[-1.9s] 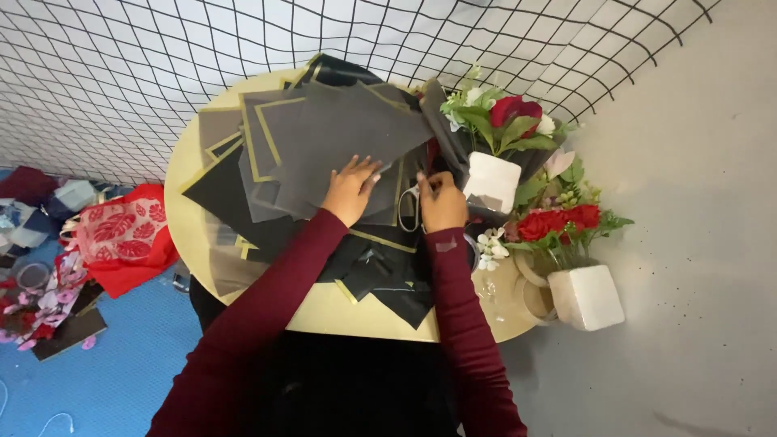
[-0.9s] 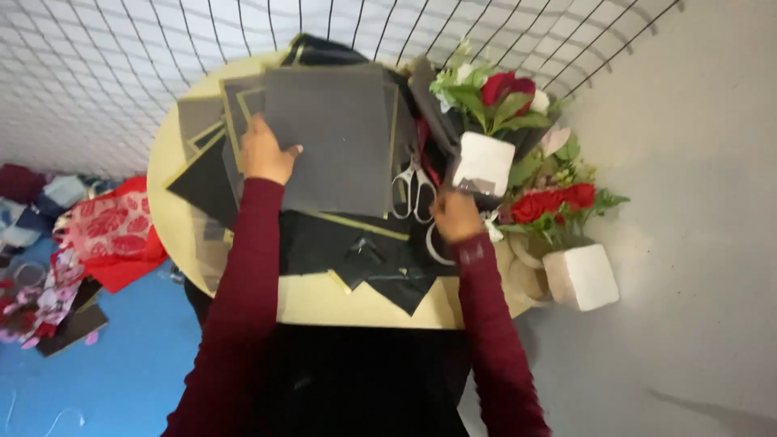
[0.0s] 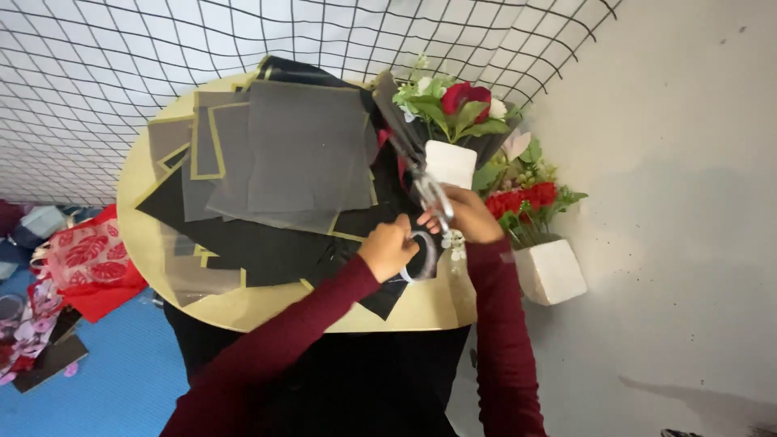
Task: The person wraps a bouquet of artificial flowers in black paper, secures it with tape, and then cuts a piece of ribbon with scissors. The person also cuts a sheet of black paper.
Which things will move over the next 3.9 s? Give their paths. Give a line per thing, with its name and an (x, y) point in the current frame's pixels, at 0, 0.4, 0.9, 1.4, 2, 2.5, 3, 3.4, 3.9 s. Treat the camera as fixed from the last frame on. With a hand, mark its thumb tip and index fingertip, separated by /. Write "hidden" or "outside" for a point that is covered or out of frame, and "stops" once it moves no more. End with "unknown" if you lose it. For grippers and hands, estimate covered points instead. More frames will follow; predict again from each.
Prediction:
silver scissors: (425, 185) (423, 204) (424, 177) (389, 167) (398, 174) (375, 195) (358, 209) (375, 199) (354, 211)
white tape roll: (419, 256) (313, 171) (294, 153) (302, 141) (331, 156) (319, 156) (294, 153) (314, 155) (310, 148)
dark red ribbon: (388, 146) (395, 151) (368, 159) (364, 164) (366, 155) (370, 144) stops
left hand: (413, 245)/(404, 238) (320, 150)/(310, 146) (327, 158)/(331, 138) (353, 175)/(357, 175) (357, 201)/(371, 186) (342, 189)/(349, 191) (339, 186)/(339, 189) (347, 198)/(356, 196) (344, 188)/(345, 196)
right hand: (433, 198)/(425, 202) (431, 212)/(427, 225) (372, 213)/(385, 192) (334, 202)/(371, 169) (349, 210)/(371, 167) (351, 194)/(364, 132) (357, 206)/(353, 148) (343, 204)/(366, 144) (348, 188)/(356, 151)

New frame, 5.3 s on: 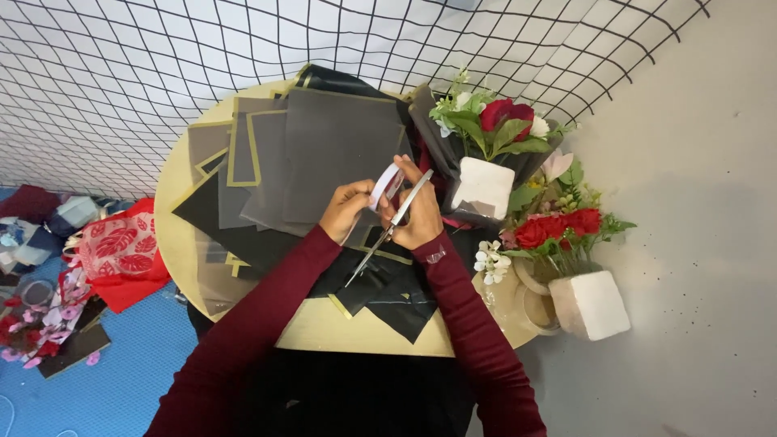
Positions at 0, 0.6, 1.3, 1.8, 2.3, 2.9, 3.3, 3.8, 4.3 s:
silver scissors: (391, 227) (379, 227) (410, 204) (444, 194) (430, 188) (427, 188) stops
white tape roll: (386, 188) (373, 191) (390, 196) (411, 217) (406, 227) stops
left hand: (377, 201)/(379, 203) (367, 191)/(379, 187) (383, 186)/(364, 154) (384, 208)/(390, 204) (378, 222)/(381, 225) (376, 223)/(379, 228) stops
right hand: (386, 209)/(394, 194) (382, 211)/(383, 200) (379, 229)/(393, 164) (421, 222)/(420, 202) (420, 224)/(416, 214) (418, 220)/(416, 219) (417, 218)/(421, 226) stops

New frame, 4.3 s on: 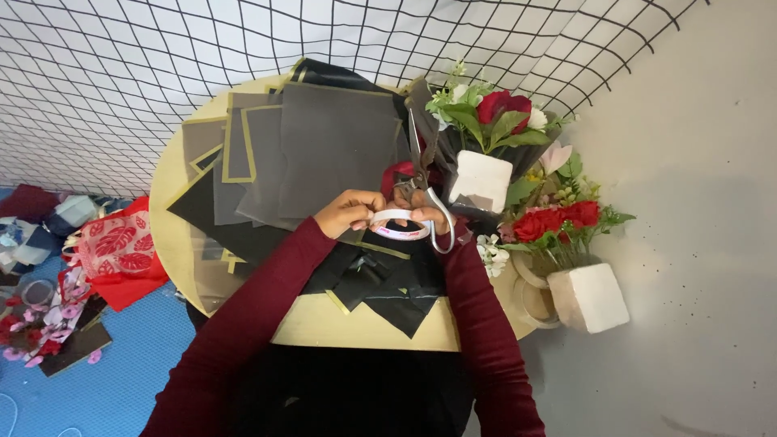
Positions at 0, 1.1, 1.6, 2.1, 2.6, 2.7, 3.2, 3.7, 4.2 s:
silver scissors: (420, 181) (432, 173) (460, 191) (445, 188) (409, 172) (406, 170) (415, 186) (486, 208) (464, 221)
white tape roll: (399, 225) (410, 220) (388, 199) (407, 200) (385, 192) (376, 190) (389, 210) (429, 205) (444, 191)
left hand: (370, 215)/(374, 220) (387, 204)/(390, 203) (381, 173)/(384, 176) (396, 161)/(403, 166) (398, 139)/(400, 126) (394, 131)/(397, 116) (424, 150)/(425, 142) (424, 171)/(420, 138) (432, 206)/(402, 187)
right hand: (411, 215)/(422, 224) (420, 189)/(421, 209) (395, 185)/(417, 192) (412, 183)/(422, 188) (383, 209)/(406, 203) (388, 207)/(408, 204) (373, 209)/(392, 192) (432, 176)/(455, 194) (449, 186)/(466, 202)

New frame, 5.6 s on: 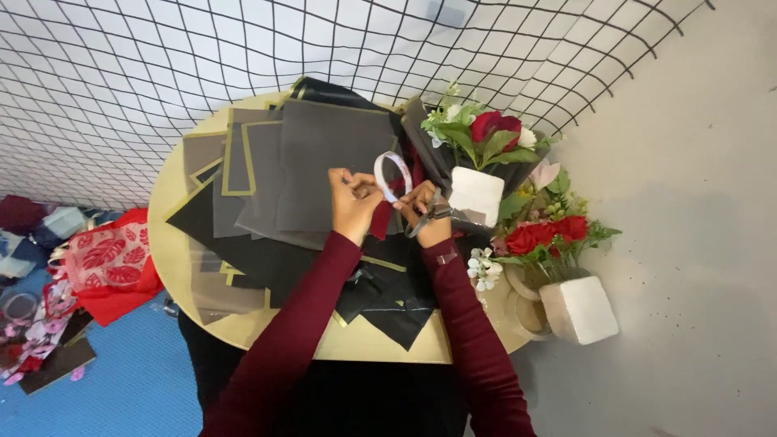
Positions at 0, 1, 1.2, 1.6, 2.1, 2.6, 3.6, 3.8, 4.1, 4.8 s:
white tape roll: (393, 177) (403, 174) (401, 175) (400, 175) (407, 176) (405, 177) (408, 178) (414, 173) (405, 177) (397, 183)
left hand: (380, 193)/(352, 176) (386, 195)/(358, 173) (384, 195)/(359, 173) (382, 197)/(358, 174) (395, 196)/(366, 174) (394, 200)/(370, 176) (376, 179)/(374, 170) (389, 187)/(397, 182) (390, 190)/(382, 184) (384, 194)/(374, 183)

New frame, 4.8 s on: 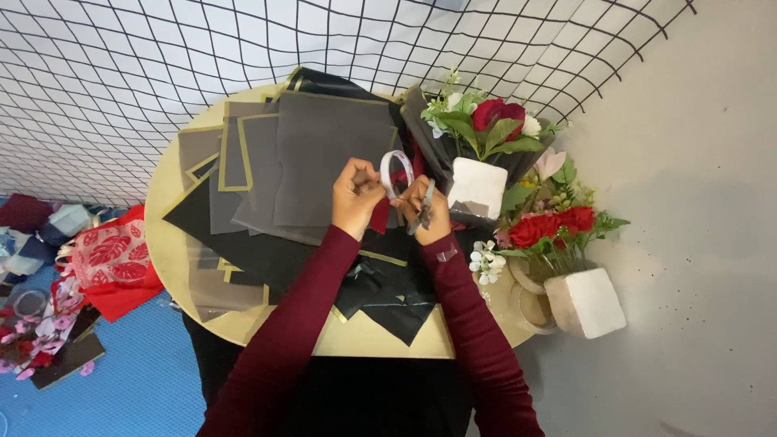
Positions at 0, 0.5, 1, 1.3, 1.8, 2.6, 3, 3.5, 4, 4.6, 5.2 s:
silver scissors: (424, 209) (423, 207) (428, 205) (426, 207) (426, 206) (430, 209) (441, 201) (446, 202) (430, 207) (433, 202) (434, 197)
white tape roll: (397, 176) (399, 173) (401, 171) (400, 173) (402, 173) (406, 174) (397, 181) (407, 195) (403, 192) (407, 191) (405, 197)
left hand: (383, 188)/(373, 176) (382, 188)/(371, 166) (388, 191)/(373, 162) (388, 192)/(372, 165) (384, 193)/(372, 166) (394, 196)/(376, 176) (390, 183)/(381, 162) (395, 188)/(389, 183) (393, 196)/(390, 199) stops
right hand: (388, 196)/(417, 213) (392, 197)/(415, 210) (391, 196)/(412, 205) (394, 197)/(417, 212) (397, 197)/(421, 211) (398, 196)/(421, 210) (394, 198)/(418, 207) (409, 195)/(439, 205) (402, 201)/(425, 210) (406, 199)/(418, 200) (410, 195)/(415, 199)

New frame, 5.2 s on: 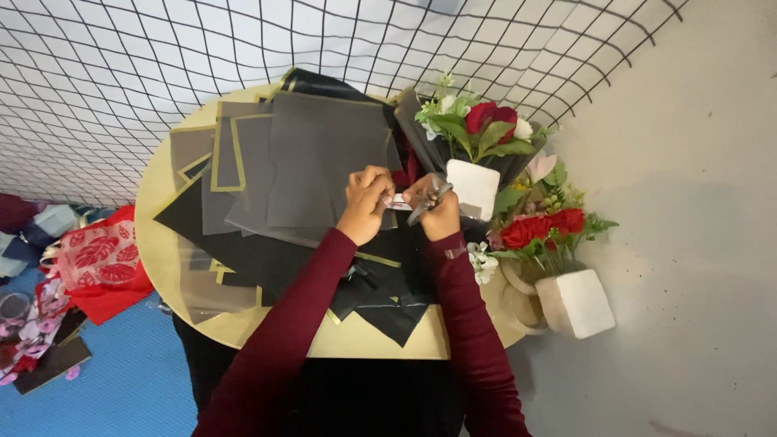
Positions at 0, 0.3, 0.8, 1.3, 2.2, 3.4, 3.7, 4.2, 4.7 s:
silver scissors: (429, 202) (440, 205) (424, 208) (430, 204) (419, 195) (443, 197) (427, 208) (442, 192) (451, 185)
left hand: (387, 197)/(390, 201) (399, 197)/(403, 192) (385, 198)/(386, 200) (390, 193)/(388, 198) (384, 195)/(385, 195) (388, 189)/(384, 195) (377, 186)/(381, 190) (378, 193)/(383, 184) (393, 198)/(377, 197)
right hand: (405, 199)/(410, 203) (411, 195)/(436, 210) (394, 205)/(418, 211) (399, 202)/(429, 210) (405, 198)/(415, 205) (409, 201)/(437, 211) (401, 205)/(419, 215) (412, 203)/(431, 213) (415, 201)/(437, 212)

